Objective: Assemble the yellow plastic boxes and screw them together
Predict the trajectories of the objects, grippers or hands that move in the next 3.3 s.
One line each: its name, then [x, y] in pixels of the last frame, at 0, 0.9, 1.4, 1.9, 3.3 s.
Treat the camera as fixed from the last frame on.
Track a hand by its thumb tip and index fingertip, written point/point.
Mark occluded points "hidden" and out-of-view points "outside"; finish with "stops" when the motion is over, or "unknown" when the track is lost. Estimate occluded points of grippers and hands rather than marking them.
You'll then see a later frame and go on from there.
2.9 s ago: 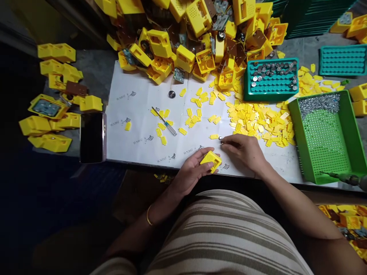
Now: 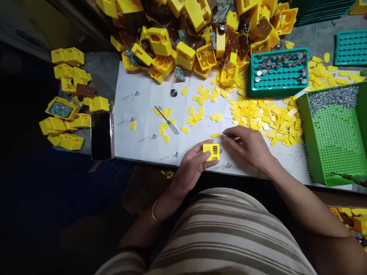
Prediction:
yellow plastic box: [211, 151] [230, 151] [234, 152] [237, 153] [235, 149]
left hand: [212, 152]/[213, 142] [234, 151]/[233, 142] [238, 155]/[236, 144] [240, 155]/[240, 143] [232, 145]/[233, 136]
right hand: [225, 139]/[223, 137] [236, 154]/[232, 152] [241, 158]/[236, 157] [243, 152]/[240, 147] [244, 132]/[242, 131]

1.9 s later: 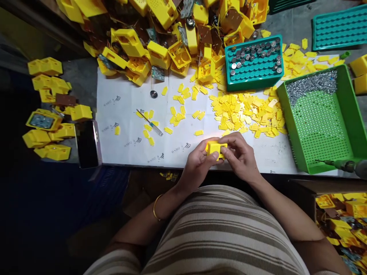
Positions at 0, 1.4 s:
left hand: [219, 151]/[221, 140] [213, 142]/[215, 133]
right hand: [222, 149]/[219, 144] [226, 128]/[225, 127]

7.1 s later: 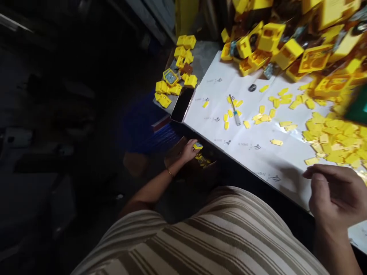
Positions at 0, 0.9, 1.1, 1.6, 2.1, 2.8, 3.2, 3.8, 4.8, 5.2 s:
yellow plastic box: hidden hidden [240, 45] [245, 84] [280, 135] [310, 162] [315, 176] [313, 174] [313, 177] [308, 178]
small circuit board: hidden hidden hidden hidden [287, 126] [334, 164] [331, 159] [337, 161] [339, 172] [340, 174]
left hand: [199, 149]/[198, 142] [216, 99]/[212, 99] [246, 54]/[238, 38] [248, 74]/[250, 78] [281, 122]/[295, 131] [316, 141]/[330, 166] [318, 166]/[322, 168] [317, 165]/[327, 173] [323, 174]/[325, 174] [322, 179]/[322, 172]
right hand: [306, 174]/[313, 166] [285, 167]/[280, 165] [294, 173]/[289, 171] [298, 165]/[292, 162] [286, 137]/[284, 114] [337, 177]/[324, 166] [335, 192]/[328, 182] [335, 191]/[327, 179] [312, 188]/[313, 184] [311, 189]/[312, 191]

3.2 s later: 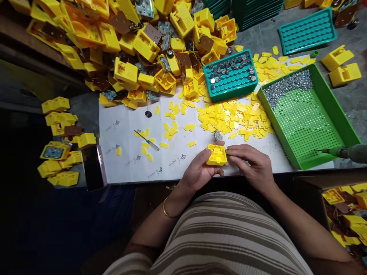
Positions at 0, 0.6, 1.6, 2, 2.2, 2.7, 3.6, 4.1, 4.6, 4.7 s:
small circuit board: [218, 136] [217, 137] [228, 141] [231, 141] [234, 141] [232, 146] [233, 149] [222, 168] [218, 173] [218, 172]
left hand: [211, 149]/[222, 143] [205, 150]/[222, 148] [219, 151]/[226, 147] [222, 154]/[227, 145] [221, 153]/[225, 143] [227, 163]/[224, 147] [226, 159]/[225, 151] [217, 160]/[220, 145] [217, 162]/[219, 148] [216, 164]/[219, 147]
right hand: [231, 158]/[225, 153] [227, 159]/[224, 152] [225, 163]/[225, 159] [229, 162]/[230, 163] [229, 160]/[230, 161] [229, 165]/[223, 165] [231, 153]/[231, 150] [232, 171]/[218, 167] [230, 180]/[218, 177] [231, 180]/[217, 177]

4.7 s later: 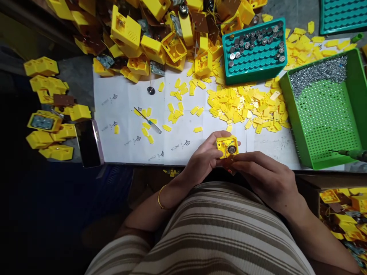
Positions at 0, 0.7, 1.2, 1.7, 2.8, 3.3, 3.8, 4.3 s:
yellow plastic box: [227, 147] [229, 147] [224, 147] [225, 148] [228, 149] [227, 150] [226, 146] [256, 144]
small circuit board: [228, 163] [230, 159] [226, 159] [225, 159] [229, 157] [229, 155] [226, 146] [256, 144]
left hand: [227, 154]/[230, 137] [227, 155]/[233, 139] [226, 153]/[228, 140] [222, 151]/[227, 140] [225, 158]/[231, 141] [234, 158]/[234, 144] [228, 145]/[229, 137] [261, 143]/[259, 138]
right hand: [241, 173]/[228, 168] [243, 164]/[230, 159] [239, 169]/[226, 160] [235, 167]/[229, 162] [238, 161]/[232, 158] [238, 156]/[232, 156] [243, 154]/[235, 141] unknown

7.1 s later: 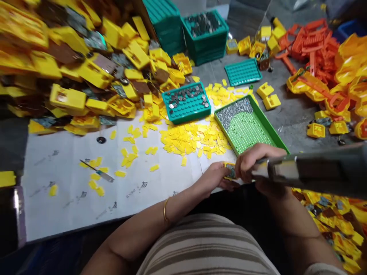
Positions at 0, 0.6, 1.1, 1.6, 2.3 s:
electric screwdriver: [313, 169] [304, 163] [295, 170] stops
yellow plastic box: [231, 171] [212, 172] [194, 178] [176, 178] [165, 165]
left hand: [238, 170]/[239, 171] [207, 170]/[214, 159] [195, 186]/[198, 165] [176, 188]/[182, 165] [168, 169]/[168, 157]
right hand: [252, 187]/[240, 173] [307, 162]/[305, 139] [182, 120]/[175, 115] [172, 111]/[171, 113] [174, 107]/[172, 109]

